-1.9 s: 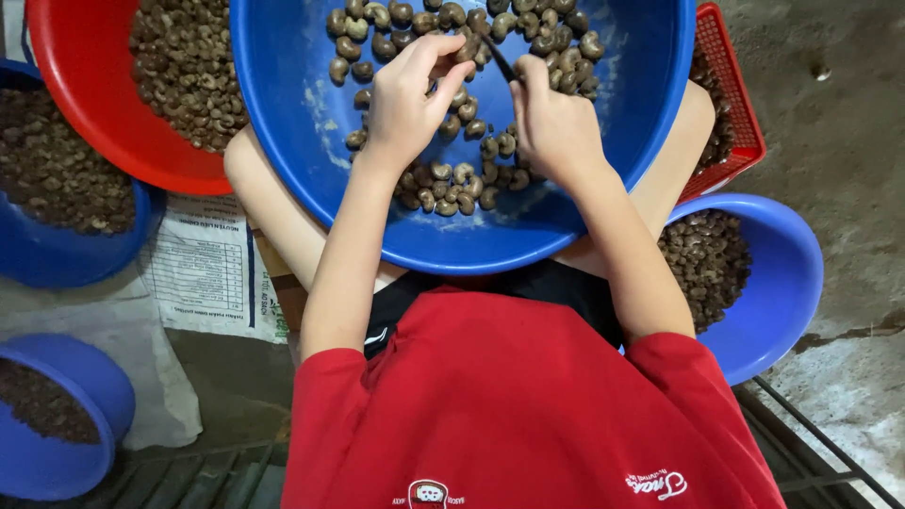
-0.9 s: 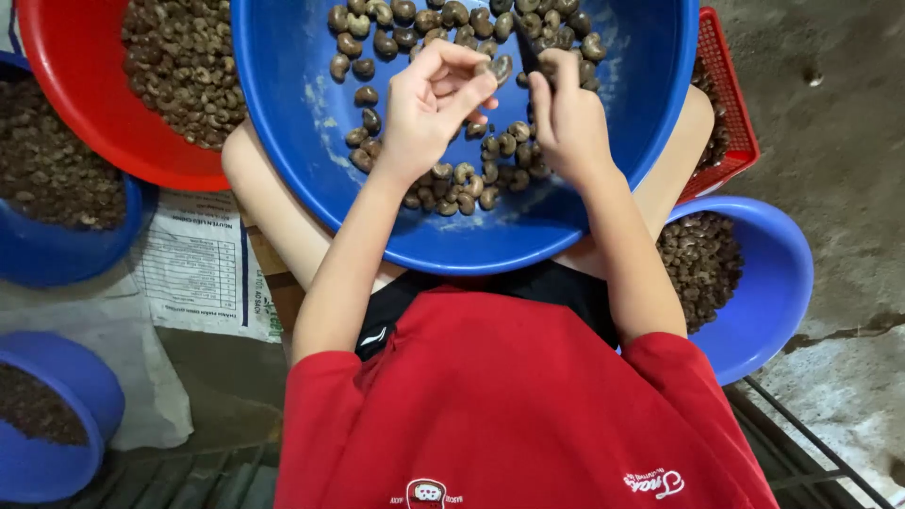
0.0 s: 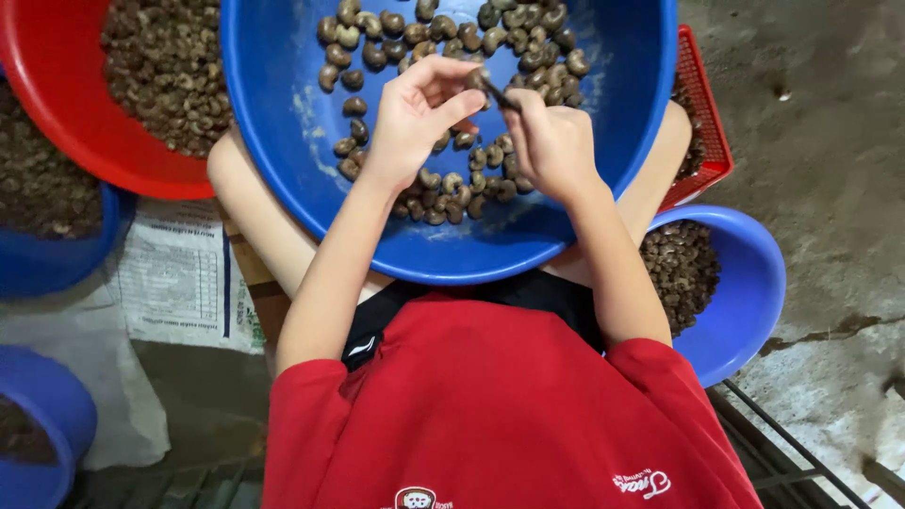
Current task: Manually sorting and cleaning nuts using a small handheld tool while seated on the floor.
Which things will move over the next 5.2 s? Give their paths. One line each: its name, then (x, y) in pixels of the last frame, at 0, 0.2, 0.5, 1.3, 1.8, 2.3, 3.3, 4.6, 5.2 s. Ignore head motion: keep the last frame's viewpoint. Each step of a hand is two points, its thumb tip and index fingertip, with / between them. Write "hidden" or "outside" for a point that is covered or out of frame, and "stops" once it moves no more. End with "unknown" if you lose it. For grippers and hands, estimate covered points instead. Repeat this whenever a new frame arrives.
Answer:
small dark-bladed knife: (499, 96) (518, 80) (613, 63) (675, 125) (602, 51) (558, 45) (476, 32) (467, 42) (515, 38)
brown cashew nut: (477, 79) (475, 79) (493, 94) hidden hidden hidden hidden hidden hidden
brown cashew nut: hidden hidden hidden hidden hidden (434, 13) hidden hidden (463, 38)
left hand: (479, 101)/(479, 70) (478, 102)/(476, 67) (493, 119)/(493, 83) (619, 177)/(615, 137) (483, 47)/(490, 31) (423, 23)/(428, 5) (436, 36)/(426, 20) (432, 35)/(424, 21) (454, 61)/(447, 45)
right hand: (513, 114)/(512, 96) (526, 101)/(529, 81) (593, 91)/(594, 73) (705, 138)/(683, 123) (587, 70)/(602, 53) (482, 17)/(485, 10) (485, 54)/(486, 31) (483, 56)/(488, 37) (491, 29)/(485, 24)

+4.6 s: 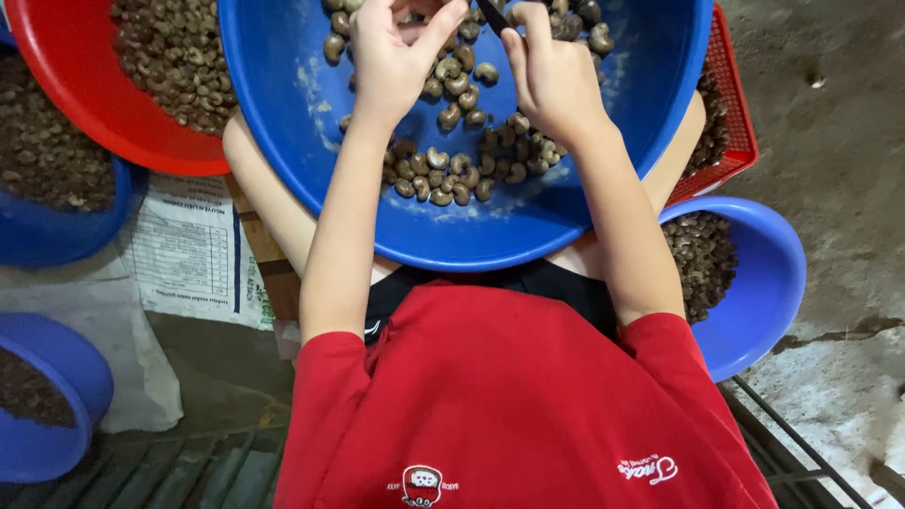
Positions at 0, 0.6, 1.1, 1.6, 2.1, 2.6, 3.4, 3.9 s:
small dark-bladed knife: (495, 18) (548, 14) (540, 10) (624, 12) (708, 15) (792, 17) (626, 3) outside
left hand: (459, 9)/outside (482, 38)/(475, 21) (471, 7)/outside (462, 7)/outside (476, 8)/outside (479, 33)/(491, 7) outside (496, 2)/outside
right hand: (511, 34)/(518, 13) (522, 4)/outside (524, 9)/outside (524, 16)/outside (524, 14)/(530, 4) (750, 31)/outside outside (536, 9)/outside

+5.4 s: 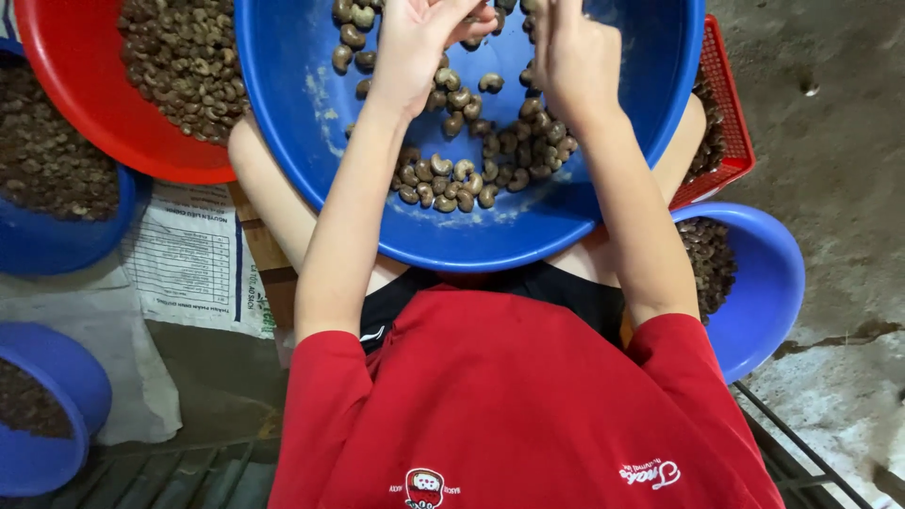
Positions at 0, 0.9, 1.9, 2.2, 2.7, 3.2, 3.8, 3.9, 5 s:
small dark-bladed knife: hidden (551, 15) (535, 8) (560, 13) (557, 11) (527, 13) hidden hidden (656, 0)
brown cashew nut: hidden (511, 22) (495, 14) (491, 11) (501, 8) (483, 18) (487, 17) (486, 16) hidden
left hand: outside (511, 37)/(515, 7) (464, 1)/outside (483, 26)/outside (499, 20)/outside (480, 26)/outside (470, 22)/(486, 42) (483, 25)/(489, 38) (502, 44)/(492, 38)
right hand: (541, 3)/outside (532, 15)/outside (539, 19)/outside (541, 16)/outside (537, 13)/outside (533, 23)/outside (568, 6)/(566, 5) (567, 6)/(562, 4) (664, 17)/outside

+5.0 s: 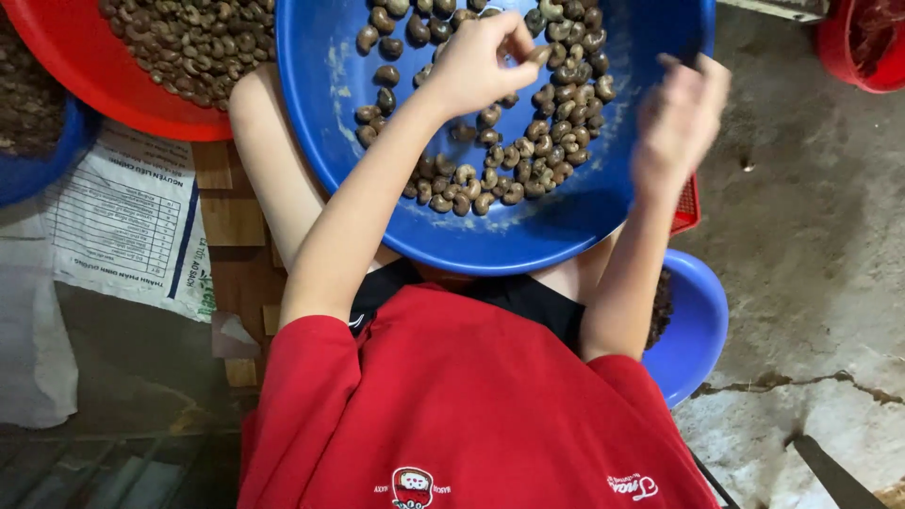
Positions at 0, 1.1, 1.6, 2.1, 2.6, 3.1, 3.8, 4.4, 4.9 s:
small dark-bladed knife: (682, 59) (567, 41) (576, 42) (571, 43) (565, 44) (617, 67) (571, 45) (562, 59) (702, 89)
brown cashew nut: (539, 55) (546, 25) (552, 24) (556, 30) (551, 40) (563, 68) (554, 49) (545, 29) (577, 51)
left hand: (535, 66)/(528, 59) (550, 41)/(552, 12) (553, 44)/(549, 13) (547, 35)/(553, 45) (543, 32)/(544, 51) (552, 52)/(569, 79) (531, 30)/(559, 21) (531, 19)/(529, 66) (561, 59)/(549, 91)
right hand: (689, 74)/(676, 52) (576, 68)/(571, 40) (582, 67)/(573, 45) (577, 68)/(582, 36) (574, 67)/(579, 39) (568, 74)/(629, 13) (575, 66)/(587, 37) (567, 75)/(575, 50) (614, 43)/(605, 30)

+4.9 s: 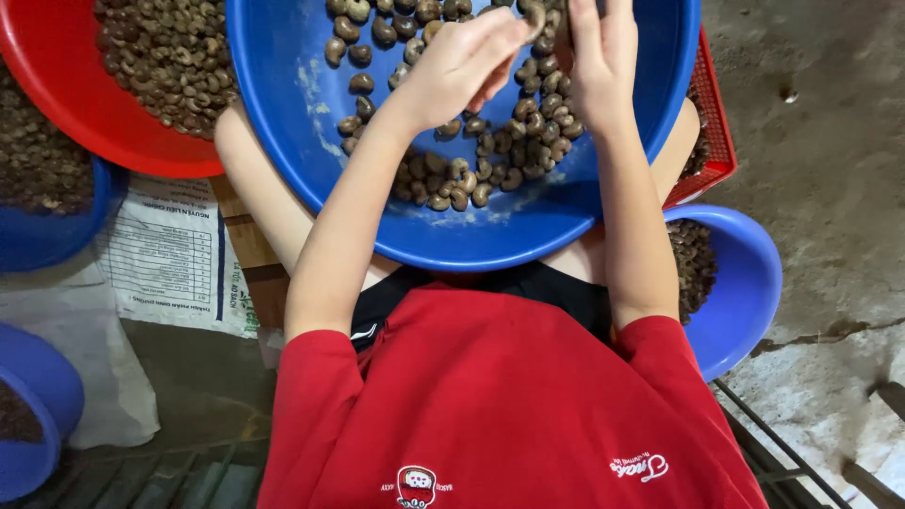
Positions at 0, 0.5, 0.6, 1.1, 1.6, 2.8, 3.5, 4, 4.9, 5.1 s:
small dark-bladed knife: (689, 33) (889, 41) (886, 102) (880, 103) outside (522, 12) (517, 32) (559, 20) (501, 16) (511, 15)
large blue plastic basin: (464, 64) (489, 4) (501, 3) (489, 46) (486, 81) (466, 85) stops
brown cashew nut: hidden hidden hidden hidden hidden (485, 25) (490, 40) (510, 32) (457, 3) (457, 2)
left hand: (516, 31)/(514, 66) (539, 231)/(521, 183) (527, 234)/(525, 198) (495, 242)/(502, 220) (526, 300)/(518, 257) (492, 51)/(483, 38) (495, 60)/(484, 51) (508, 64)/outside (463, 11)/(448, 3) (462, 18)/(450, 4)
right hand: outside (851, 49)/(871, 23) (879, 89)/(896, 82) (872, 109)/(840, 101) (736, 27)/outside (538, 31)/(544, 2) (524, 49)/(528, 25) (524, 32)/outside (517, 29)/(527, 9) (526, 32)/(534, 13)

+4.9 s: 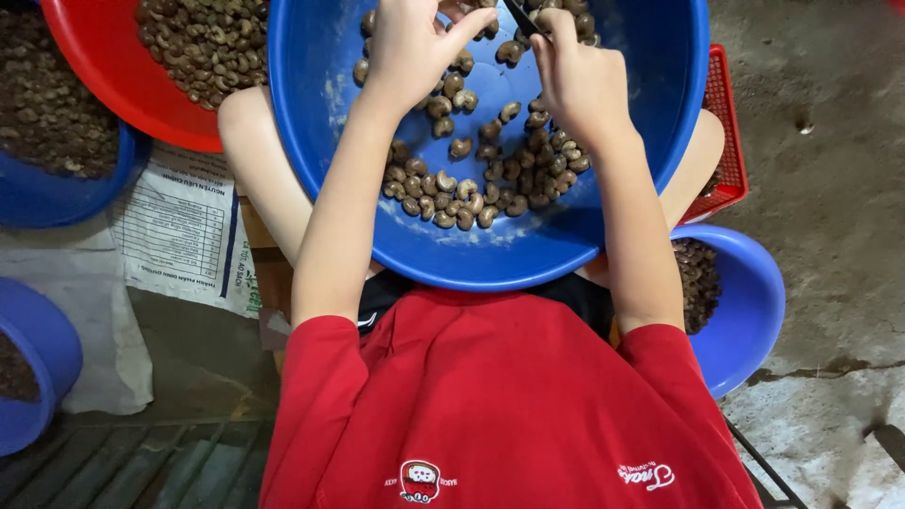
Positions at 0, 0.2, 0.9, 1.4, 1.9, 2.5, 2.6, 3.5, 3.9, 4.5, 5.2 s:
small dark-bladed knife: (525, 21) (534, 21) (541, 25) (577, 15) (540, 12) (552, 9) outside (782, 189) outside (577, 27) (547, 26)
brown cashew nut: (486, 4) (487, 4) (505, 12) (532, 29) (504, 8) (528, 16) (538, 26) hidden hidden hidden hidden
brown cashew nut: hidden hidden hidden hidden hidden hidden hidden hidden outside (537, 38) (523, 11)
left hand: (492, 11)/(478, 4) (490, 19)/(479, 5) (508, 32)/(503, 14) (539, 50)/(542, 20) (501, 17)/outside (522, 21)/(518, 17) (532, 42)/(529, 18) (513, 61)/(522, 45) (530, 20)/outside (547, 63)/(559, 26) (516, 28)/outside
right hand: (539, 34)/(549, 16) (547, 37)/(556, 20) (551, 42)/(568, 11) (555, 25)/outside (552, 26)/(562, 4) (560, 32)/(564, 12) (569, 24)/(572, 10) (827, 187)/(806, 165) (623, 15)/outside (556, 46)/(580, 1) (557, 45)/(566, 18)

